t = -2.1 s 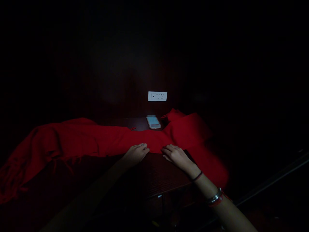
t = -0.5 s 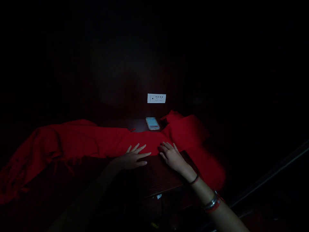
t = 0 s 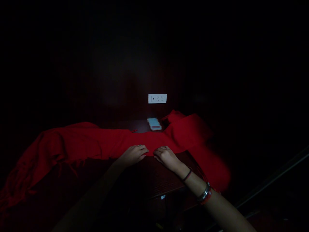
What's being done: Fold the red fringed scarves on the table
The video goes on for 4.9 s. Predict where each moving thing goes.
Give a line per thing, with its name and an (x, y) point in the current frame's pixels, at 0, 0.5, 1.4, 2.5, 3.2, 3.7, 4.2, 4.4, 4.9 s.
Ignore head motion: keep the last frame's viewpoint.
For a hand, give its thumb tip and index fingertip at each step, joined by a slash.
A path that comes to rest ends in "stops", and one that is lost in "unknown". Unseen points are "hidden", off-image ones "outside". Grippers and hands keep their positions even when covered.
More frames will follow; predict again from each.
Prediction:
left hand: (145, 154)/(149, 152) (144, 152)/(146, 153) (145, 143)/(141, 136) (135, 154)/(135, 144) (116, 149)/(111, 141) (130, 153)/(130, 142) (142, 146)/(140, 137) (142, 148)/(139, 140) (142, 149)/(139, 141)
right hand: (155, 157)/(154, 155) (156, 152)/(155, 153) (150, 145)/(153, 137) (153, 151)/(155, 142) unknown

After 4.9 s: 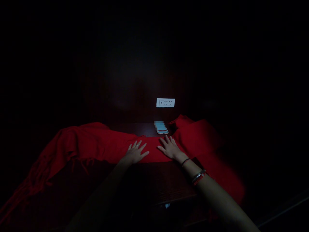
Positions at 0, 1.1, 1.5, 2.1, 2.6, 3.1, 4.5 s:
red fringed scarf: (155, 149) (154, 146) (153, 144) (153, 142) (170, 124) (201, 134) (201, 139)
left hand: (149, 152)/(146, 144) (141, 138)/(142, 138) (144, 135)/(144, 134) (147, 133)/(146, 134) (165, 108)/(166, 105) (201, 113)/(202, 110) (205, 122)/(204, 115)
right hand: (156, 148)/(159, 139) (156, 159)/(155, 158) (159, 156)/(156, 154) (158, 154)/(158, 154) (191, 128)/(187, 125) (226, 134)/(221, 132) (210, 142)/(206, 135)

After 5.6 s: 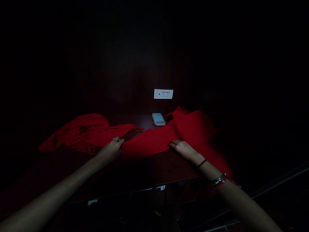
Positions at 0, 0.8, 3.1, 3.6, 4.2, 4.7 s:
left hand: (119, 149)/(123, 144) (121, 134)/(123, 125) (109, 160)/(120, 156) (130, 151)/(129, 140) (136, 150)/(134, 141) (132, 137)/(131, 130)
right hand: (174, 147)/(169, 146) (173, 146)/(169, 145) (179, 147)/(175, 144) (146, 147)/(146, 138) (155, 137)/(155, 130) (172, 137)/(170, 127)

